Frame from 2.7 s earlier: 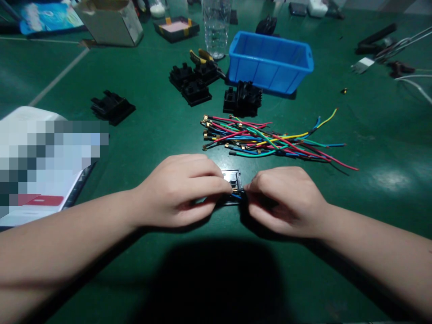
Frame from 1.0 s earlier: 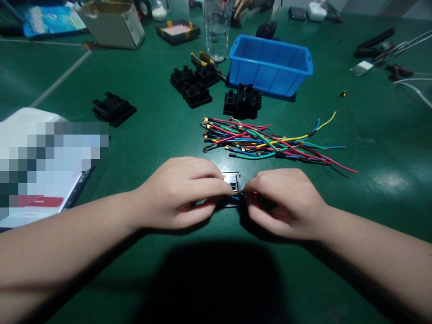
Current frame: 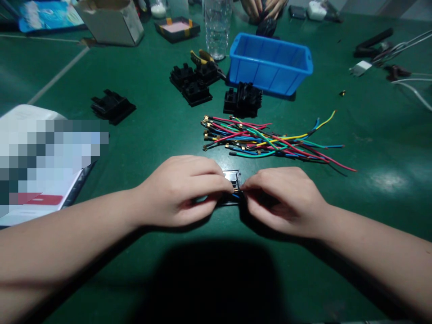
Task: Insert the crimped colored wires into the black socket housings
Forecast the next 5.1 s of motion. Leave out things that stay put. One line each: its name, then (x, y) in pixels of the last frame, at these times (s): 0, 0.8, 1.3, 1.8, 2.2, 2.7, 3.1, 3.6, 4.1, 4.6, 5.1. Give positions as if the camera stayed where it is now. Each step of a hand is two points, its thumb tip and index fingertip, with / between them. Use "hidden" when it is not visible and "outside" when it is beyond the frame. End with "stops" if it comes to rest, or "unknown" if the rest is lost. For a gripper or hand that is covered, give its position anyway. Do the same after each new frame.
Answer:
left hand: (218, 194)/(235, 195) (218, 193)/(234, 194) (217, 194)/(232, 193) (218, 194)/(233, 192) (218, 193)/(233, 193) (220, 194)/(233, 193) (217, 199)/(233, 193) (219, 197)/(228, 194) (219, 196)/(227, 195) (217, 187)/(228, 186) (218, 187)/(230, 184)
right hand: (249, 195)/(245, 198) (248, 194)/(244, 196) (248, 195)/(244, 197) (247, 195)/(244, 197) (247, 196)/(244, 198) (248, 195)/(244, 198) (247, 198)/(239, 196) (248, 202)/(234, 201) (248, 201)/(235, 202) (258, 184)/(244, 180) (255, 170)/(246, 166)

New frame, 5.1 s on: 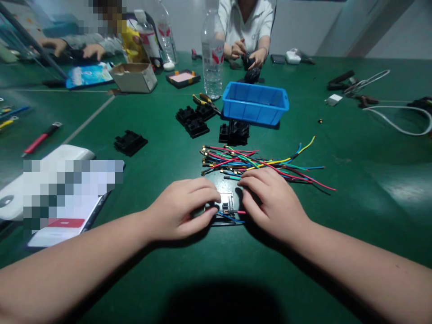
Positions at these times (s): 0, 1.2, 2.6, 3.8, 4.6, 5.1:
blue crimped wire: hidden (231, 188) (231, 188) (231, 188) (229, 184) (223, 184)
green crimped wire: (236, 178) hidden (229, 184) (226, 179) (223, 173) (223, 173)
left hand: (213, 209)/(222, 206) (211, 204)/(221, 206) (205, 190)/(213, 189) (201, 181)/(203, 178) (203, 180)/(212, 178) (205, 186)/(218, 182)
right hand: (245, 192)/(238, 189) (248, 185)/(238, 181) (252, 197)/(236, 194) (250, 186)/(242, 187) (236, 195)/(233, 194) (234, 201)/(227, 192)

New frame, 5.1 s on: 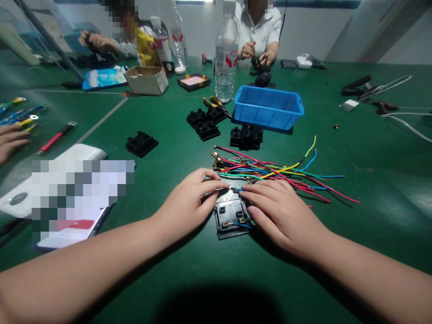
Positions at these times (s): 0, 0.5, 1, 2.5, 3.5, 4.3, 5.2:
blue crimped wire: (238, 190) (233, 197) (232, 199) (235, 193) (239, 192) (241, 191) (250, 205)
left hand: (218, 191)/(230, 188) (221, 195)/(229, 194) (222, 195)/(226, 198) (217, 184)/(220, 189) (223, 195)/(226, 193) (225, 195)/(226, 196) (227, 208)/(237, 209)
right hand: (250, 209)/(240, 199) (248, 215)/(236, 204) (241, 231)/(235, 206) (241, 227)/(237, 202) (242, 223)/(241, 201) (250, 214)/(246, 202) (257, 222)/(239, 213)

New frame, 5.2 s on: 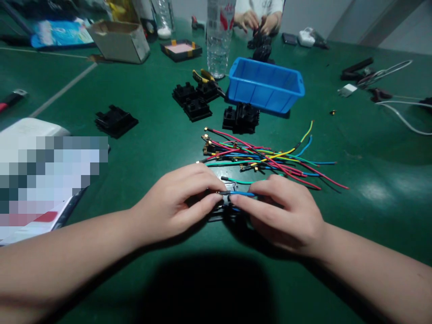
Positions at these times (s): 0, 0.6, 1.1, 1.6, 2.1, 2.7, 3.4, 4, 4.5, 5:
blue crimped wire: (242, 193) (232, 200) (236, 204) (237, 209) (245, 193) (233, 207) (245, 190) (245, 192) stops
left hand: (216, 196)/(226, 197) (221, 203)/(229, 203) (223, 209)/(231, 205) (222, 212)/(232, 209) (227, 205)/(229, 188) (225, 213)/(231, 209) (227, 211)/(228, 188) (225, 210)/(229, 189) stops
right hand: (248, 210)/(229, 202) (251, 212)/(232, 205) (250, 210)/(235, 208) (248, 214)/(235, 209) (256, 201)/(246, 199) (248, 215)/(232, 209) (253, 194)/(245, 194) (252, 198)/(248, 201) (251, 199)/(253, 210) (252, 199)/(250, 207)

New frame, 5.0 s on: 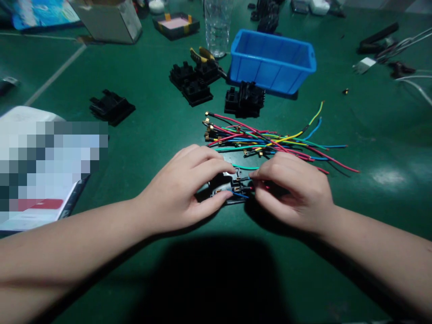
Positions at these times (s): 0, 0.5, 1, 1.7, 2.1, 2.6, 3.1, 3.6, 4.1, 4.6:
left hand: (228, 191)/(234, 174) (226, 189)/(235, 178) (226, 191)/(234, 181) (225, 190)/(235, 181) (224, 191)/(234, 181) (226, 189)/(234, 181) (225, 191)/(233, 181) (226, 190)/(234, 182) (224, 193)/(231, 189) (224, 196)/(227, 196)
right hand: (257, 182)/(254, 191) (256, 184)/(250, 187) (255, 184)/(246, 185) (254, 187)/(245, 188) (256, 185)/(245, 185) (256, 185)/(244, 185) (257, 184)/(246, 185) (259, 183)/(245, 186) (260, 173)/(252, 172) (254, 172)/(250, 174)

